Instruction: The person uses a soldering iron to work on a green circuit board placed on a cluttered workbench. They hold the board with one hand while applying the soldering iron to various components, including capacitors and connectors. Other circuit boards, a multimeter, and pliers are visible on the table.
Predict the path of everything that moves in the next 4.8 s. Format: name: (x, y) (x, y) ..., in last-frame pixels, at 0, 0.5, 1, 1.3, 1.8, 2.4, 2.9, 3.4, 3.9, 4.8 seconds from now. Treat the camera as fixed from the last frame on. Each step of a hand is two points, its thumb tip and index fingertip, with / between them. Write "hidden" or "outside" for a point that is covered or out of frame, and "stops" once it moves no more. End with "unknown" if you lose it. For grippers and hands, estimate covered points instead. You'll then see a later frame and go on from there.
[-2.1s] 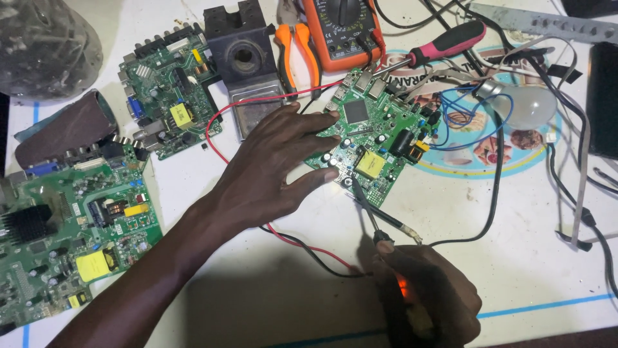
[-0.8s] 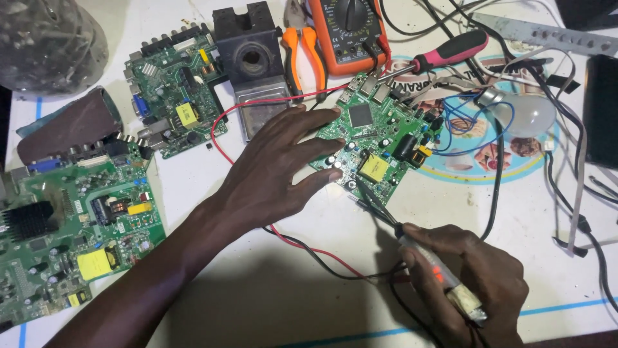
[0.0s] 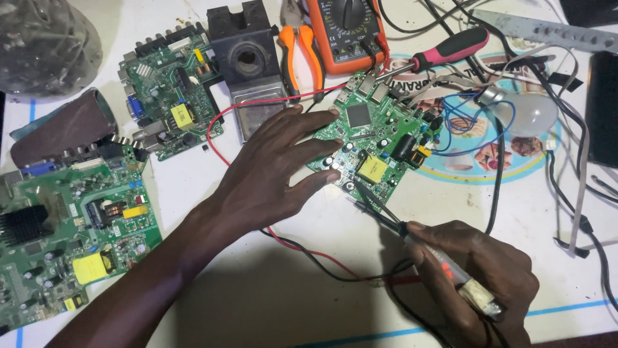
soldering iron: (428, 251) (428, 251) (426, 252) (426, 252) (431, 250) (430, 247) (440, 239) (442, 238) (442, 215) (444, 238)
right hand: (415, 250)/(412, 230) (414, 248)/(412, 230) (414, 250)/(410, 232) (411, 250)/(407, 230) (415, 248)/(408, 230) (420, 243)/(411, 237) (423, 248)/(421, 229) (448, 254)/(418, 241) (431, 223)/(420, 223) (430, 248)/(427, 225)

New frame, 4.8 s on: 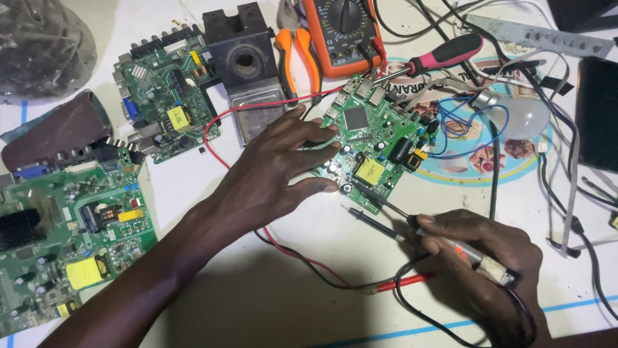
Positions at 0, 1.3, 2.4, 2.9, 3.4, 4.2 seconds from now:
soldering iron: (440, 240) (391, 272) (370, 272) hidden hidden (390, 269)
left hand: (337, 191)/(341, 153) (336, 193)/(339, 153) (335, 192)/(339, 151) (335, 189)/(338, 150) (336, 191)/(338, 151) (344, 212)/(335, 152)
right hand: (427, 250)/(424, 227) (393, 256)/(400, 244) (370, 265)/(366, 261) unknown

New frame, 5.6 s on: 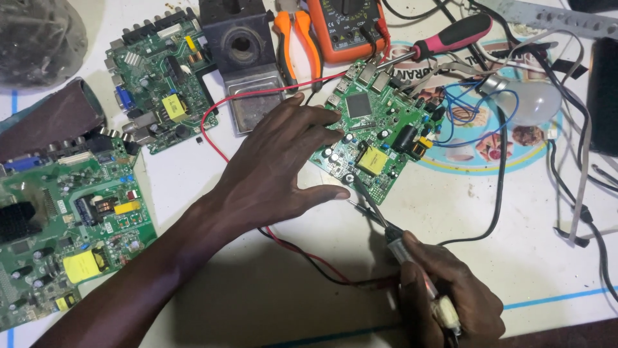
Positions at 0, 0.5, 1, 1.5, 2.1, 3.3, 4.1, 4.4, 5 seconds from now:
soldering iron: (407, 257) (406, 257) (406, 257) (407, 257) (406, 257) (415, 254) (440, 235) (440, 235) (450, 215)
left hand: (349, 200)/(342, 140) (349, 200)/(341, 140) (348, 197)/(342, 141) (346, 191)/(341, 140) stops
right hand: (411, 266)/(408, 242) (408, 266)/(408, 239) (408, 265)/(407, 240) (411, 265)/(410, 241) (408, 265)/(406, 241) (414, 252)/(406, 236) (450, 235)/(443, 220) (444, 245)/(438, 215) (454, 223)/(449, 200)

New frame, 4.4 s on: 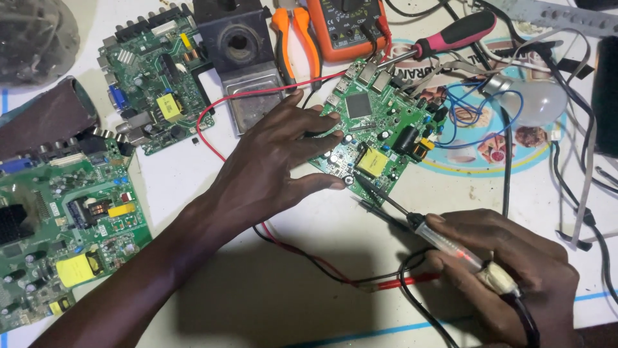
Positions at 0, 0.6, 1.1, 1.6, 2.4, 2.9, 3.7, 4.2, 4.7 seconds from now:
soldering iron: (441, 241) (451, 219) (442, 221) (459, 232) (467, 231) (496, 223) (527, 271) (514, 290) (499, 289)
green circuit board with square chip and yellow transformer: (374, 133) (375, 133) (375, 134) (373, 134) (376, 134) (377, 145) (401, 156) stops
left hand: (343, 190)/(344, 140) (345, 190)/(345, 140) (341, 187)/(344, 142) (338, 188)/(342, 137) (339, 179)/(350, 171) (350, 197)/(358, 165) (392, 220)/(420, 172) (411, 232)/(420, 179) (406, 231)/(421, 176)
right hand: (445, 251)/(439, 221) (456, 227)/(451, 203) (443, 230)/(442, 210) (458, 242)/(465, 217) (467, 242)/(471, 217) (492, 243)/(496, 210) (513, 267)/(534, 248) (475, 306)/(495, 277) (482, 292)/(501, 270)

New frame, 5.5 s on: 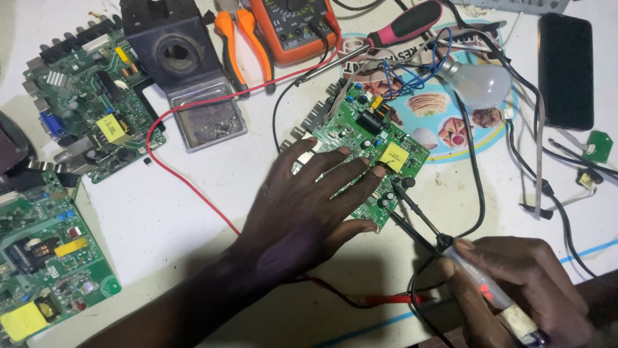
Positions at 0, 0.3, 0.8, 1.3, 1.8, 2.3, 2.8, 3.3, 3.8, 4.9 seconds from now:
soldering iron: (464, 266) (466, 267) (462, 268) (467, 265) (475, 259) (469, 266) (476, 259) (483, 263) (485, 258) (485, 257)
right hand: (449, 261)/(459, 242) (439, 285)/(450, 250) (428, 286)/(454, 244) (440, 282)/(456, 241) (472, 302)/(448, 243) (498, 329)/(444, 256) (463, 269)/(469, 236) (469, 260)/(482, 230) (469, 266)/(480, 236) (472, 260)/(486, 238)

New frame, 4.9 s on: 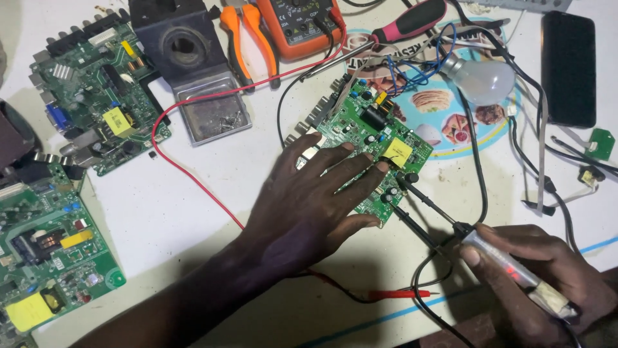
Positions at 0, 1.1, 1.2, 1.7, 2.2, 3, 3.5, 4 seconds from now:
soldering iron: (489, 251) (478, 254) (477, 254) (471, 259) (482, 267) (470, 263) (479, 259) (479, 258)
right hand: (475, 254)/(489, 232) (465, 255)/(462, 225) (486, 264)/(485, 211) (464, 260)/(465, 245) (478, 296)/(468, 246) (473, 259)/(474, 229) (468, 252)/(472, 234) (466, 265)/(474, 231)

